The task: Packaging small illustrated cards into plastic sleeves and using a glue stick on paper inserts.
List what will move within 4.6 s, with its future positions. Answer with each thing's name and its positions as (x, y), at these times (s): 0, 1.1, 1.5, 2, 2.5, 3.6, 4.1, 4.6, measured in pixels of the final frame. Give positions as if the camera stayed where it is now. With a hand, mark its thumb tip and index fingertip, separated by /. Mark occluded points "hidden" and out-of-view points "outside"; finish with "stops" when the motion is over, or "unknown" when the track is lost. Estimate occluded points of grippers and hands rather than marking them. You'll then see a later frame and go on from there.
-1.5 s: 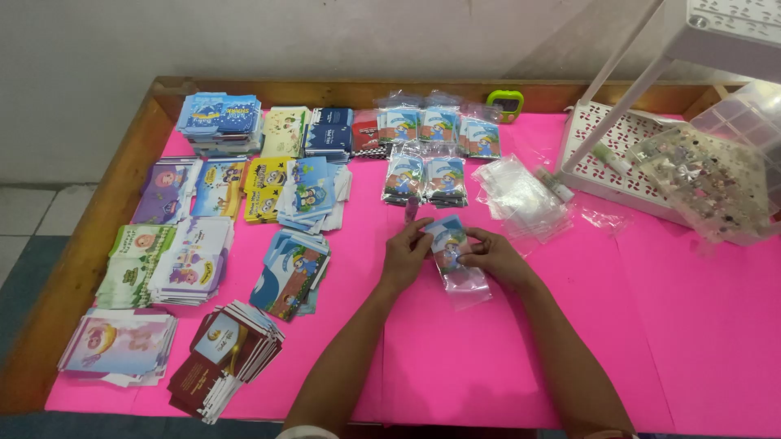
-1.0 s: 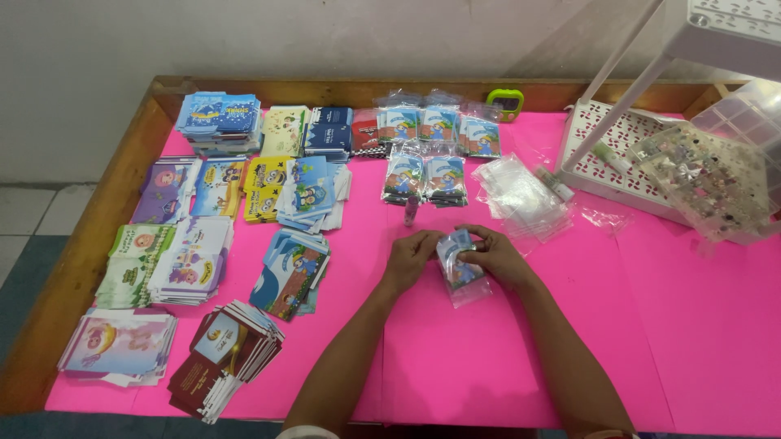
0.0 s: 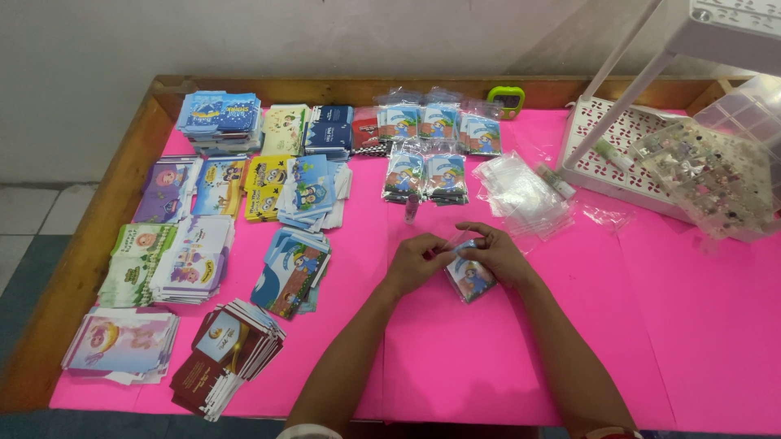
blue cartoon card envelope: (469, 272) (481, 203) (448, 175) stops
clear plastic sleeve: (469, 271) (481, 200) (448, 172) stops
blue cartoon card envelope: (289, 276) (289, 276) (289, 276) (289, 276) (289, 276) (280, 270) (376, 275) (442, 267)
left hand: (454, 255)/(451, 247) (443, 246)/(440, 222) (444, 250)/(449, 242) (442, 250)/(447, 242) (388, 234)/(385, 226) (321, 249)/(316, 239) (398, 268)/(390, 258) (437, 236)/(429, 224)
right hand: (459, 258)/(457, 227) (489, 209)/(507, 201) (458, 175)/(466, 165) (451, 182)/(463, 165) (450, 230)/(449, 227) (445, 233)/(443, 230) (448, 231)/(446, 231) (454, 240)/(451, 222)

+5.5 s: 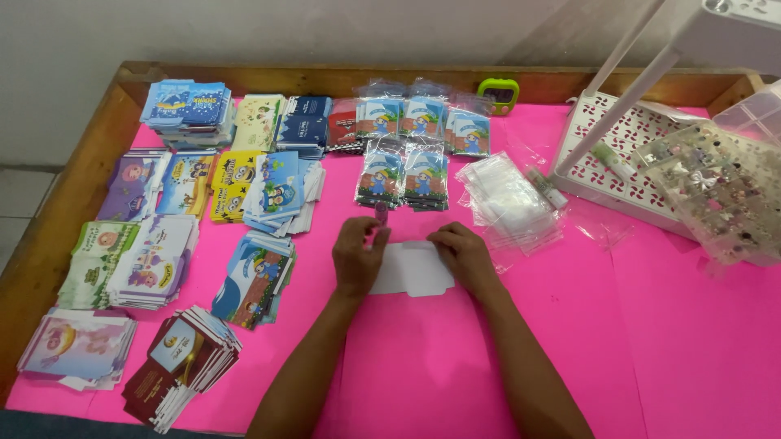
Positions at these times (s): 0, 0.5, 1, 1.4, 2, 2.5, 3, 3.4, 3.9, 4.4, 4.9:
purple glue stick: (381, 216) (371, 222) (386, 224) (417, 232) (430, 233) (410, 235) (414, 234) (431, 236) (445, 249) (451, 273) (429, 281)
left hand: (387, 227)/(377, 225) (387, 224)/(377, 208) (395, 231)/(380, 210) (420, 237)/(420, 218) (431, 235)/(439, 218) (407, 236)/(418, 222) (416, 241)/(414, 223) (432, 238)/(436, 223) (447, 249)/(454, 240) (451, 279)/(461, 263) (424, 284)/(430, 274)
right hand: (438, 241)/(428, 239) (435, 242)/(425, 239) (433, 243)/(426, 227) (435, 255)/(430, 218) (438, 253)/(440, 210) (437, 255)/(436, 209) (448, 242)/(439, 207) (452, 240)/(446, 208) (447, 240)/(444, 213) (447, 246)/(445, 218) (452, 229)/(453, 213)

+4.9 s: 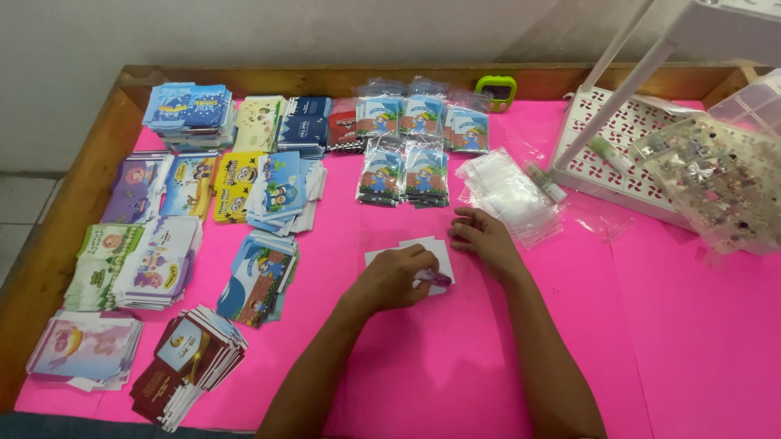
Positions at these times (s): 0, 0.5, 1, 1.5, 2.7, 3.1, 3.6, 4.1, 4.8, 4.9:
blue cartoon card envelope: (410, 263) (410, 263) (410, 263) (414, 272) (414, 274) (412, 275) (414, 276) (416, 277) (405, 279) (405, 279)
purple glue stick: (433, 278) (381, 211) (397, 212) stops
left hand: (428, 282)/(434, 271) (389, 221)/(372, 191) (401, 225)/(388, 193) (407, 259)/(403, 246) (410, 254)/(417, 244) (420, 254)/(422, 253) (417, 254)/(420, 257) (419, 255)/(418, 259) (425, 263)/(423, 259) (425, 263)/(425, 258)
right hand: (454, 226)/(456, 211) (454, 226)/(453, 212) (441, 247)/(446, 221) (444, 235)/(447, 219) (443, 261)/(435, 232) (443, 256)/(436, 232) (438, 258)/(434, 248) (438, 267)/(434, 249) (440, 287)/(434, 264) (441, 288)/(435, 265)

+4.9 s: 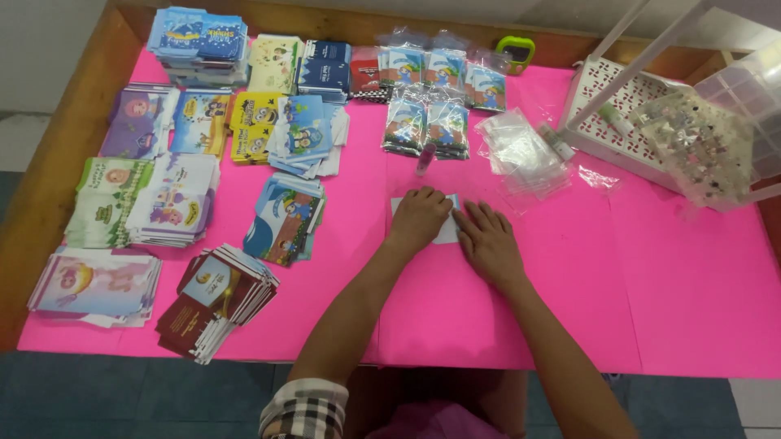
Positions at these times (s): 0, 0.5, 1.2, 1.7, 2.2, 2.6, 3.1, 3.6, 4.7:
blue cartoon card envelope: (431, 222) (429, 219) (439, 217) (430, 215) (428, 216) (433, 223) (436, 224) (435, 222) (448, 227)
left hand: (443, 211)/(443, 206) (414, 202)/(411, 194) (432, 218)/(431, 198) (416, 211)/(400, 194) (411, 210)/(399, 197) (418, 218)/(408, 198) (433, 214)/(417, 190) (436, 199)/(416, 186) (440, 234)/(448, 189)

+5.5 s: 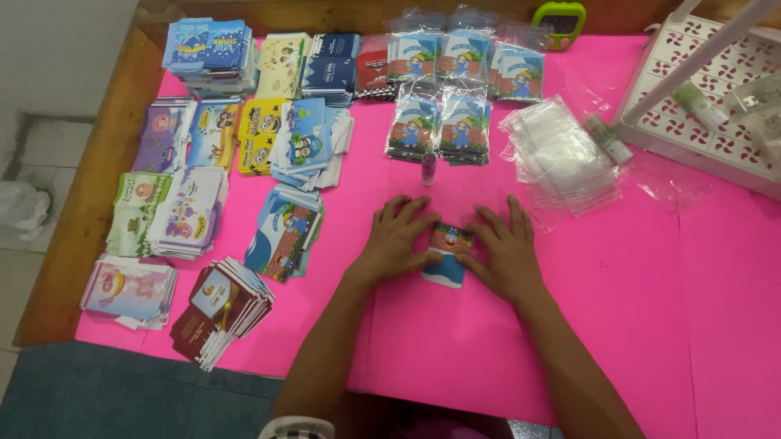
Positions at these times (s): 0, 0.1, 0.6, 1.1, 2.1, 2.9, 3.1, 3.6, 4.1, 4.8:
blue cartoon card envelope: (447, 255) (446, 259) (461, 224) (451, 229) (450, 225) (451, 241) (449, 241) (446, 231) (449, 223) (437, 214)
clear plastic sleeve: hidden hidden hidden hidden (547, 209) (476, 268) (475, 265) (476, 269) (461, 281) (480, 288)
left hand: (441, 261)/(438, 221) (440, 252)/(437, 222) (431, 231)/(441, 245) (447, 235)/(448, 244) (440, 235)/(428, 186) (457, 245)/(460, 242) (458, 244)/(457, 244) (451, 235)/(452, 235) (455, 235)/(455, 229) (433, 221)/(423, 189)
right hand: (456, 256)/(467, 227) (455, 256)/(467, 233) (477, 241)/(479, 246) (555, 201)/(571, 187) (527, 215)/(536, 211) (474, 236)/(487, 209) (461, 249)/(464, 229) (476, 234)/(479, 227) (463, 241)/(453, 228) (470, 256)/(464, 251)

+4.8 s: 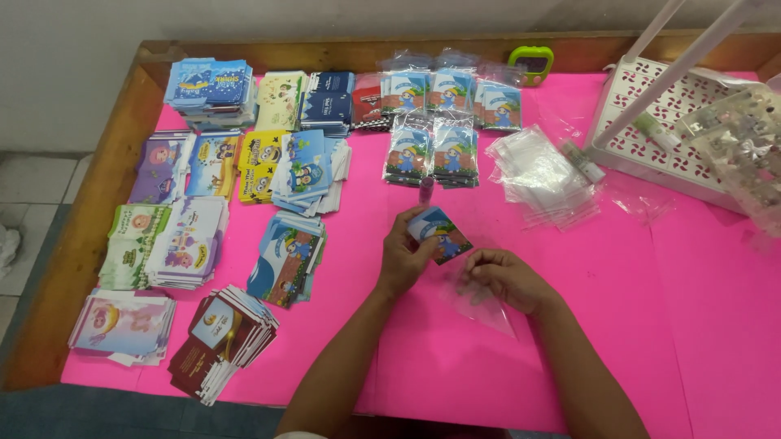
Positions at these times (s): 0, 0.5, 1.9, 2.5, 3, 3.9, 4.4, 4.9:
blue cartoon card envelope: (439, 234) (425, 233) (439, 250) (459, 254) (461, 246) (473, 272) (476, 279) (475, 265)
clear plastic sleeve: (483, 302) (476, 292) (470, 288) (474, 283) (474, 263) (474, 271) (474, 273) (474, 256)
left hand: (435, 241)/(425, 211) (427, 237)/(405, 206) (429, 241)/(429, 207) (437, 242)/(442, 229) (449, 253)/(445, 223) (453, 258)/(454, 244) (455, 263)/(460, 251) (455, 262)/(449, 217)
right hand: (472, 272)/(465, 268) (467, 266)/(467, 249) (466, 259)/(466, 244) (472, 253)/(475, 235) (469, 267)/(467, 233) (469, 270)/(464, 247) (469, 270)/(465, 246) (470, 255)/(472, 235)

